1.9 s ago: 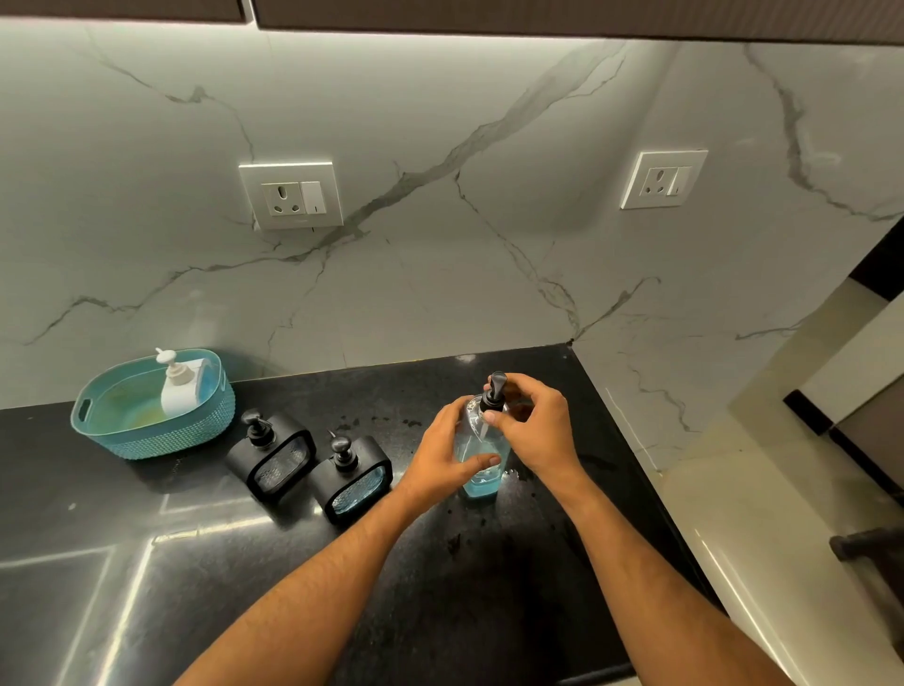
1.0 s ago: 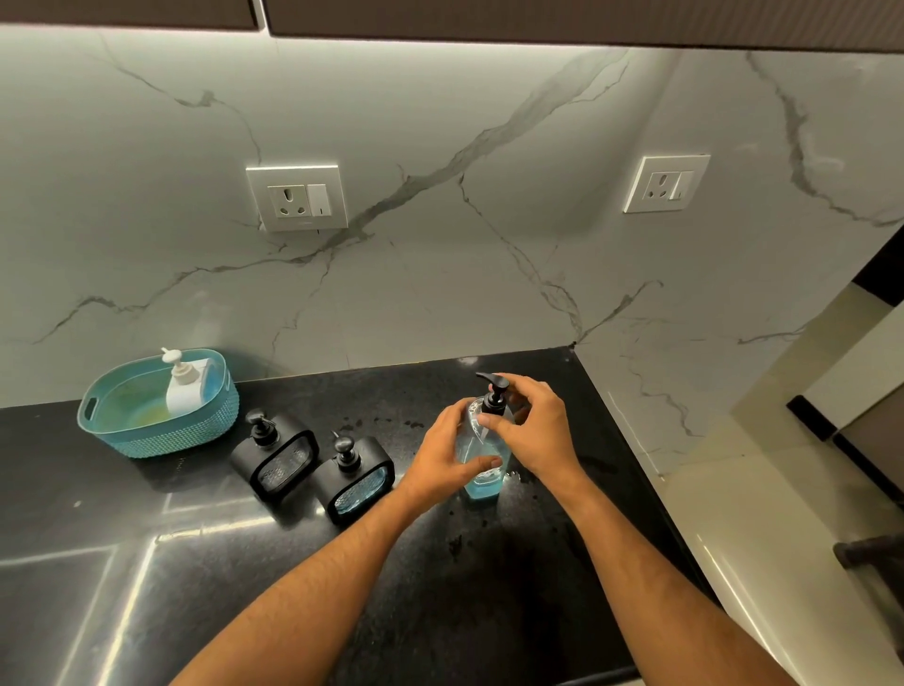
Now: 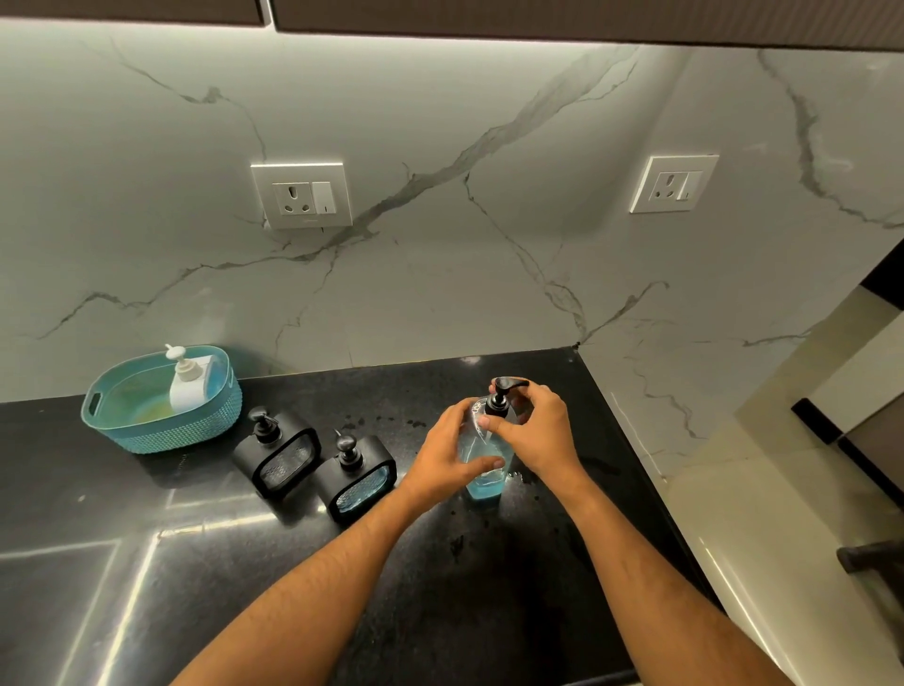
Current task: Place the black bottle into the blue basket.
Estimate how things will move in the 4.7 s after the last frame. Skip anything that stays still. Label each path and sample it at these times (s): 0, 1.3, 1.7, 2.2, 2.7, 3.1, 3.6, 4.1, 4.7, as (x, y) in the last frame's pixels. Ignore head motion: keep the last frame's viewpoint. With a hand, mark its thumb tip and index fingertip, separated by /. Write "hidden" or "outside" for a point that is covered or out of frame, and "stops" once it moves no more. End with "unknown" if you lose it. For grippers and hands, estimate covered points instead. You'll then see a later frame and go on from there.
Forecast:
black square dispenser bottle with blue liquid: (356, 478) (356, 478) (356, 478) (356, 478) (356, 478) (356, 478) (359, 475) (360, 472) (340, 439)
left hand: (501, 459)/(482, 403) (507, 457)/(468, 396) (499, 457)/(458, 393) (476, 493)/(435, 421) (416, 501)/(378, 433) (366, 508)/(334, 450) (352, 505)/(311, 456) (345, 501)/(328, 464) (321, 470)/(297, 434)
right hand: (480, 418)/(500, 386) (482, 419)/(503, 383) (486, 430)/(518, 383) (480, 468)/(515, 419) (399, 489)/(425, 434) (364, 495)/(382, 433) (369, 490)/(378, 433) (373, 482)/(365, 435) (354, 449)/(343, 394)

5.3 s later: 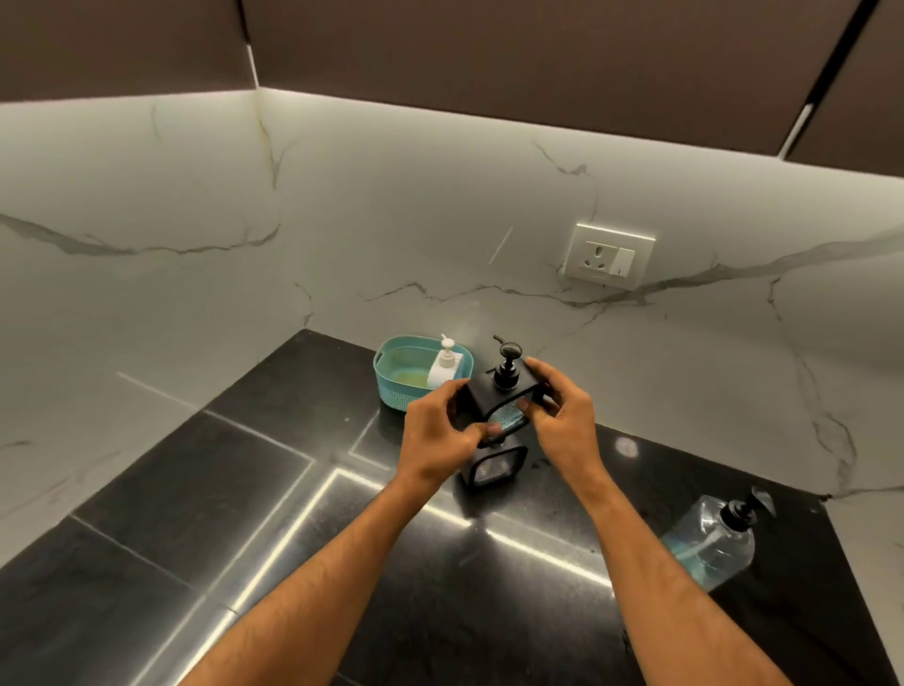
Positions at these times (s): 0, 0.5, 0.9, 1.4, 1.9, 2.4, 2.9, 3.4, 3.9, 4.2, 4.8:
black square dispenser bottle with blue liquid: (503, 400) (445, 365) (421, 343) (415, 330) (417, 346) (423, 352) (425, 359) (425, 366) stops
left hand: (500, 424)/(480, 388) (455, 394)/(427, 369) (433, 364)/(410, 344) (425, 347)/(404, 333) (434, 363)/(410, 351) (438, 370)/(412, 361) (439, 367)/(414, 366) (424, 376)/(413, 373) (425, 376)/(411, 370) (422, 378)/(414, 367) (409, 386)/(414, 372)
right hand: (522, 404)/(526, 361) (462, 366)/(477, 340) (434, 350)/(442, 330) (426, 344)/(432, 328) (453, 364)/(463, 354) (440, 370)/(455, 358) (444, 371)/(457, 358) (435, 372)/(454, 358) (431, 376)/(454, 363) (433, 378)/(453, 367) (444, 380)/(460, 367)

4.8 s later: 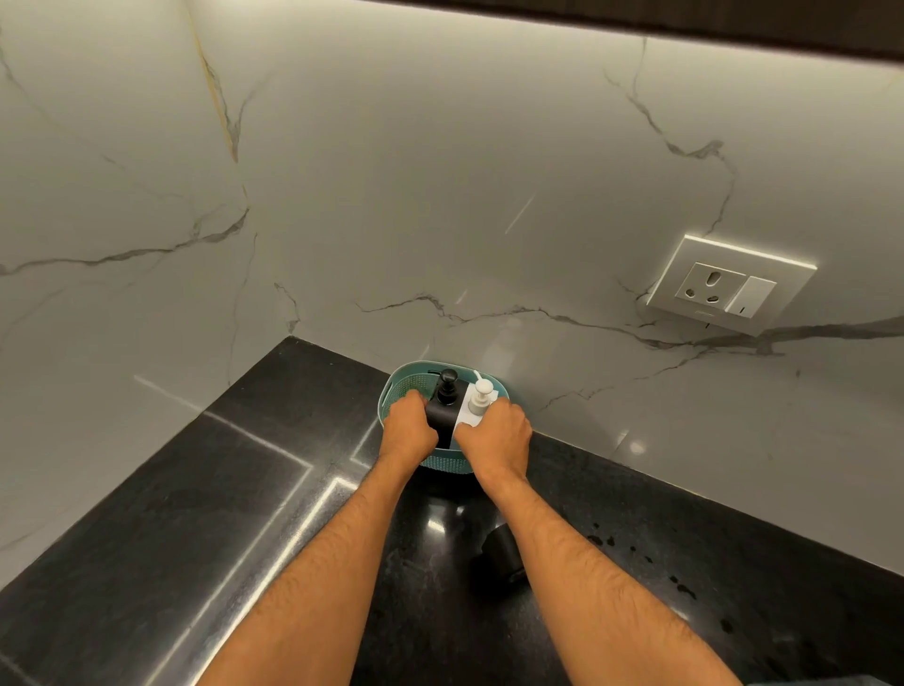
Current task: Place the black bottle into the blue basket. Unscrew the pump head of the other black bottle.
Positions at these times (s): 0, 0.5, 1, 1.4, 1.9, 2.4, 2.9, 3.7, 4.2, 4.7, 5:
black square dispenser bottle: (501, 552) (501, 552) (501, 552) (501, 552) (501, 552) (531, 540) (544, 564) (575, 611) (575, 611) (585, 616) (597, 620)
black pump head with short tube: hidden hidden (546, 529) (546, 529) (546, 529) (543, 523) (584, 563) (638, 625) (642, 634) (667, 629) (717, 639)
left hand: (418, 433)/(425, 413) (445, 425)/(429, 396) (469, 423)/(442, 383) (526, 461)/(498, 414) (532, 551)/(513, 485) (532, 579)/(510, 526) (552, 595)/(539, 558) (590, 656)/(585, 617) (583, 655)/(585, 617) (589, 661)/(587, 607) (599, 662)/(596, 596)
right hand: (465, 433)/(486, 412) (470, 428)/(489, 409) (504, 418)/(532, 422) (578, 449)/(614, 445) (610, 532)/(642, 527) (570, 566)/(591, 515) (557, 582)/(587, 548) (615, 633)/(630, 606) (608, 647)/(649, 555) (638, 634)/(674, 547) (669, 633)/(720, 557)

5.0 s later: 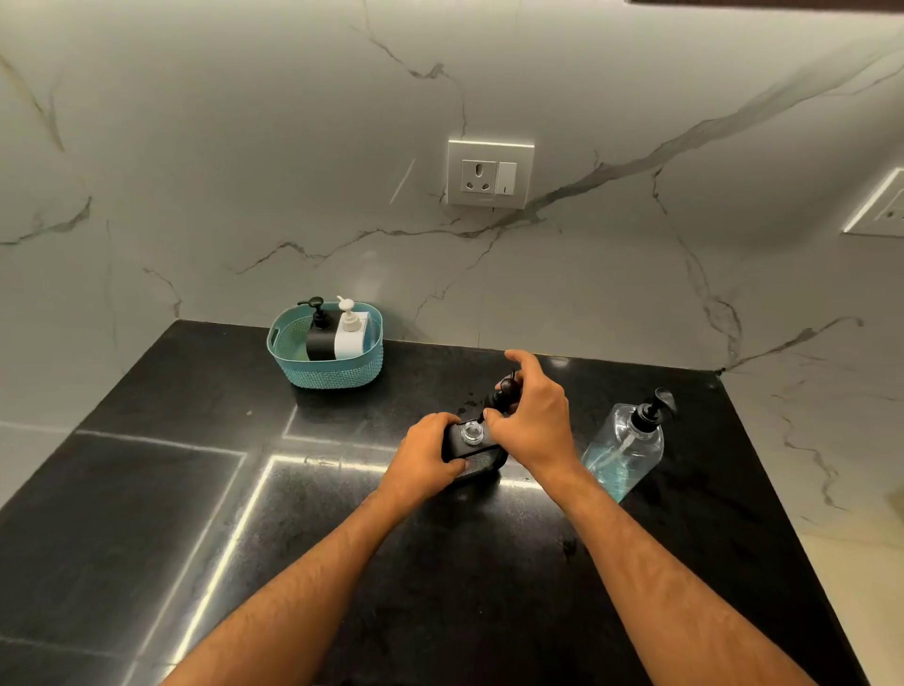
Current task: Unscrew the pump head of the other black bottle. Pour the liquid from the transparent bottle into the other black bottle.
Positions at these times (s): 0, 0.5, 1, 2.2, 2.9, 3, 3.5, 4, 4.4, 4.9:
black square dispenser bottle: (473, 450) (466, 441) (459, 439) (457, 442) (446, 447) stops
black pump head with short tube: (503, 393) (535, 404) (532, 468) (535, 488) (565, 525) stops
left hand: (466, 464)/(459, 424) (463, 461)/(450, 428) (468, 457)/(443, 432) (471, 470)/(434, 428) (557, 436)/(522, 381) (582, 437)/(546, 382) (647, 457)/(617, 390) (650, 463)/(633, 409) (656, 468)/(637, 413) (647, 461)/(636, 402)
right hand: (487, 411)/(508, 352) (514, 408)/(542, 369) (527, 484)/(539, 472) (523, 509)/(538, 490) (572, 438)/(590, 414) (597, 429)/(616, 406) (663, 423)/(696, 418) (642, 424)/(687, 403) (635, 421)/(668, 406) (638, 430)/(665, 388)

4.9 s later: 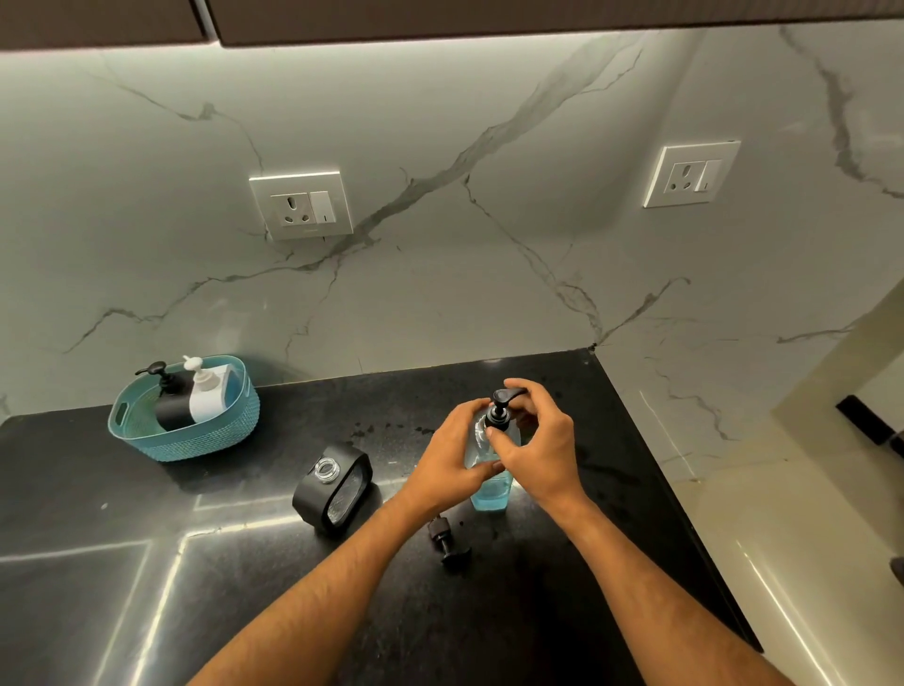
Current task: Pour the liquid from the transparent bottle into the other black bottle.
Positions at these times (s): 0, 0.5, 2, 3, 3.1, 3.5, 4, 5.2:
black pump head with long tube: (500, 409) (498, 409) (492, 411) (494, 412) (494, 412) (495, 391) (523, 364) (664, 349)
right hand: (491, 432)/(507, 385) (473, 427)/(506, 393) (483, 431)/(494, 387) (470, 436)/(501, 362) (469, 431)/(502, 363) (483, 407)/(503, 348) (502, 368)/(541, 309) (621, 319)/(720, 281)

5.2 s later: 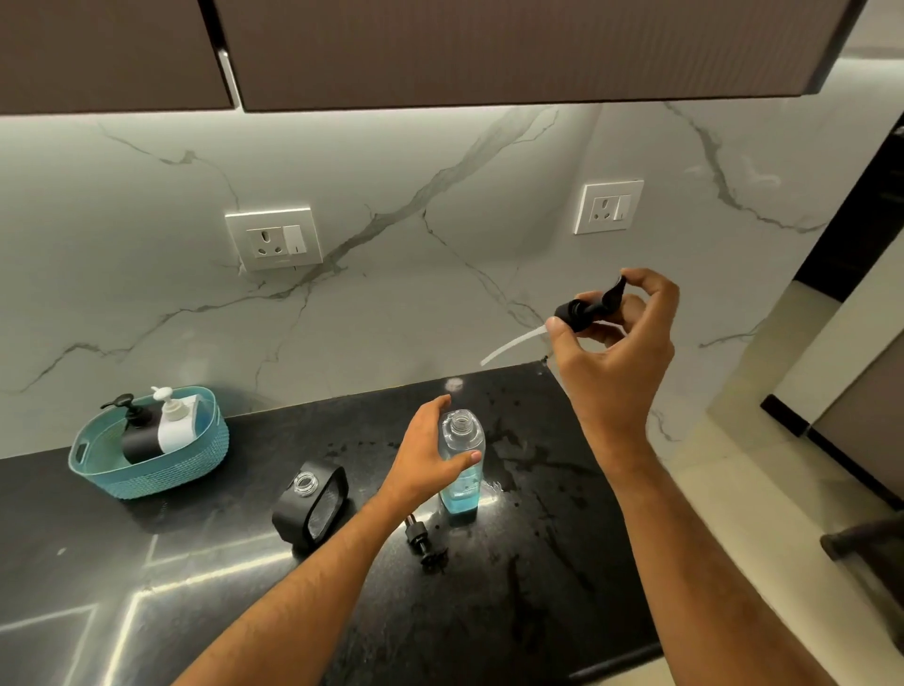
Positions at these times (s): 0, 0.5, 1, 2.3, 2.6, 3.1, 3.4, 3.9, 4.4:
black pump head with long tube: (576, 314) (566, 391) (539, 460) (503, 474) stops
left hand: (481, 454)/(449, 398) (484, 468)/(448, 407) (482, 469)/(452, 410) (478, 470)/(446, 408) (477, 471)/(442, 406) (427, 463)/(387, 401) (359, 468)/(315, 413) (327, 516)/(282, 466) (354, 522)/(294, 468)
right hand: (556, 313)/(624, 279) (543, 401)/(589, 375) (526, 492)/(542, 482) (500, 489)/(528, 450) (479, 483)/(504, 435) (434, 479)/(473, 422) (432, 471)/(473, 423) (429, 470)/(468, 425) (421, 470)/(467, 426)

